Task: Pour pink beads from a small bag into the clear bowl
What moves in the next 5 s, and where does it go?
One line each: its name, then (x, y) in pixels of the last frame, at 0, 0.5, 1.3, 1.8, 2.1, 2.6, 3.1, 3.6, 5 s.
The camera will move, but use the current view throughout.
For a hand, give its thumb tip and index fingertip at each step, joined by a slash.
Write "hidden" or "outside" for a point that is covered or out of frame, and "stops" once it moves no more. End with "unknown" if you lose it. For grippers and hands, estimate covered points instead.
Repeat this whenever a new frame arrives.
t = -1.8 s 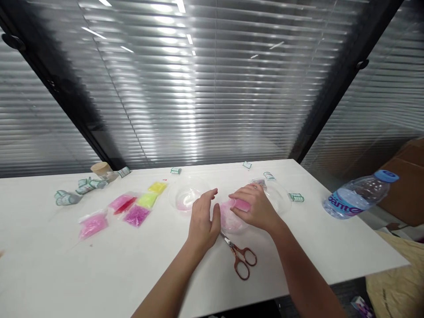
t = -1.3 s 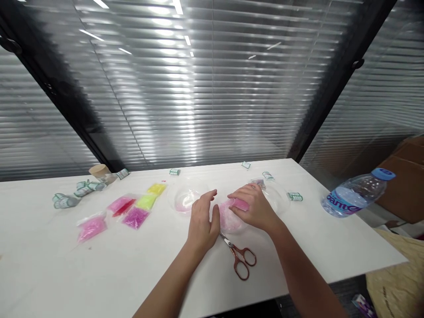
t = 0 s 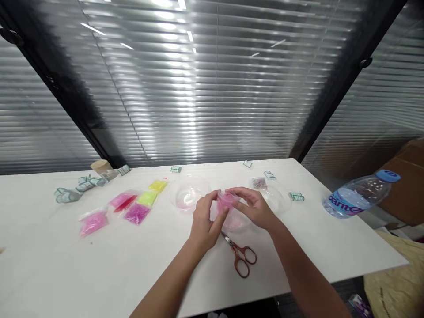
small bag of pink beads: (225, 202) (221, 204) (224, 204) (225, 204) (227, 201) (236, 200) (228, 208) stops
left hand: (225, 208)/(221, 194) (223, 204)/(221, 195) (223, 205)/(226, 193) (221, 204)/(227, 192) (223, 207)/(227, 190) (224, 212)/(224, 188) (216, 213)/(222, 189) (216, 214)/(223, 190) (227, 212)/(226, 193)
right hand: (231, 202)/(225, 193) (230, 203)/(223, 197) (232, 204)/(224, 198) (233, 201)/(228, 199) (233, 202)/(235, 194) (234, 204)/(234, 191) (229, 211)/(227, 205) (228, 211)/(228, 205) (229, 206)/(231, 200)

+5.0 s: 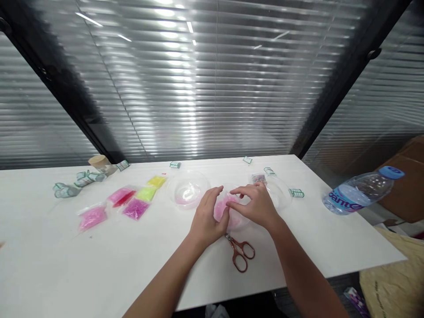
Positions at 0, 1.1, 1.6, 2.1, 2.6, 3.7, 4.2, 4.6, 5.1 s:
left hand: (226, 208)/(225, 189) (223, 200)/(224, 189) (223, 201)/(225, 191) (222, 201)/(223, 186) (223, 201)/(227, 191) (218, 197)/(223, 195) (221, 201)/(226, 198) (220, 201)/(225, 198) (218, 198)/(223, 196)
right hand: (228, 202)/(230, 196) (231, 196)/(228, 189) (230, 197)/(227, 193) (230, 195)/(226, 190) (229, 197)/(225, 193) (226, 197)/(219, 195) (228, 198)/(223, 198) stops

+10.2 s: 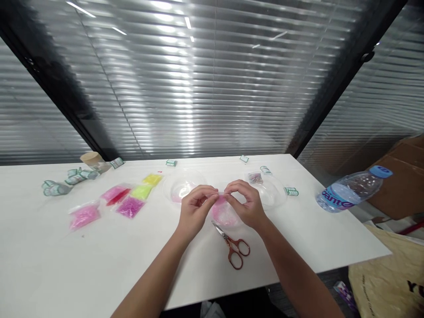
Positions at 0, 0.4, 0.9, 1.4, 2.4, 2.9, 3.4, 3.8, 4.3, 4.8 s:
small bag of pink beads: (221, 202) (223, 202) (221, 205) (221, 206) (157, 200) (128, 197) stops
clear plastic bowl: (226, 213) (226, 213) (226, 213) (226, 213) (226, 213) (226, 213) (225, 198) (201, 175) (171, 172) (162, 170)
right hand: (225, 194)/(225, 197) (228, 193)/(230, 198) (225, 196)/(225, 200) (225, 197)/(224, 199) (238, 183)/(239, 179) (242, 180)/(242, 180) (254, 172)/(251, 175) (245, 180)/(246, 182) (239, 185)/(243, 185) (236, 187)/(238, 188)

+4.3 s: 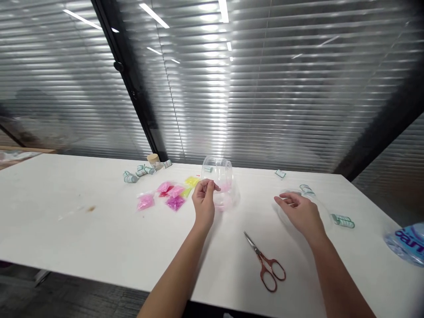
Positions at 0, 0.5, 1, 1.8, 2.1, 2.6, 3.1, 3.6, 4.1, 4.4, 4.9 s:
clear plastic bowl: (218, 175) (209, 173) (238, 178) (260, 177) (262, 181) (265, 190) stops
small bag of yellow beads: (192, 181) (192, 181) (192, 181) (192, 181) (192, 181) (192, 181) (192, 181) (195, 182) (194, 184) (199, 175) (197, 173)
left hand: (213, 182)/(214, 185) (199, 177)/(201, 181) (229, 198)/(232, 193) (213, 187)/(201, 176) (209, 192)/(205, 182) (211, 187)/(211, 182) (195, 183)/(197, 183) (197, 184)/(192, 181) (195, 188)/(193, 180) (198, 185)/(194, 172) (198, 188)/(182, 169)
right hand: (276, 199)/(280, 200) (273, 200)/(275, 201) (271, 201)/(276, 190) (268, 198)/(265, 194) (271, 198)/(269, 196) (272, 201)/(273, 200) (265, 203)/(264, 193) (236, 226)/(231, 213) (240, 230)/(235, 221) (241, 228)/(236, 218) (243, 227)/(237, 214)

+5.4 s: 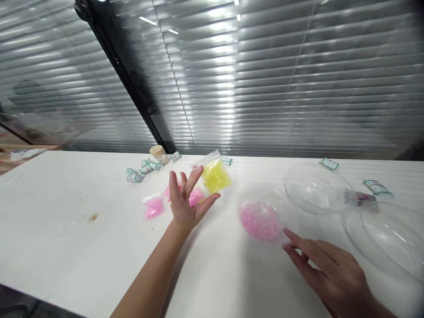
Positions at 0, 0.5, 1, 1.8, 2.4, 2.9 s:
small bag of yellow beads: (215, 176) (213, 178) (211, 188) (227, 198) stops
small bag of lime green beads: hidden hidden hidden (199, 192) (209, 199) (206, 186)
left hand: (218, 196)/(175, 176) (218, 203)/(178, 185) (204, 184)/(199, 166) (205, 194)/(197, 182) (206, 194)/(198, 182) (207, 189)/(197, 174)
right hand: (293, 248)/(287, 234) (291, 256)/(288, 254) (292, 255)/(286, 252) (292, 252)/(285, 248) stops

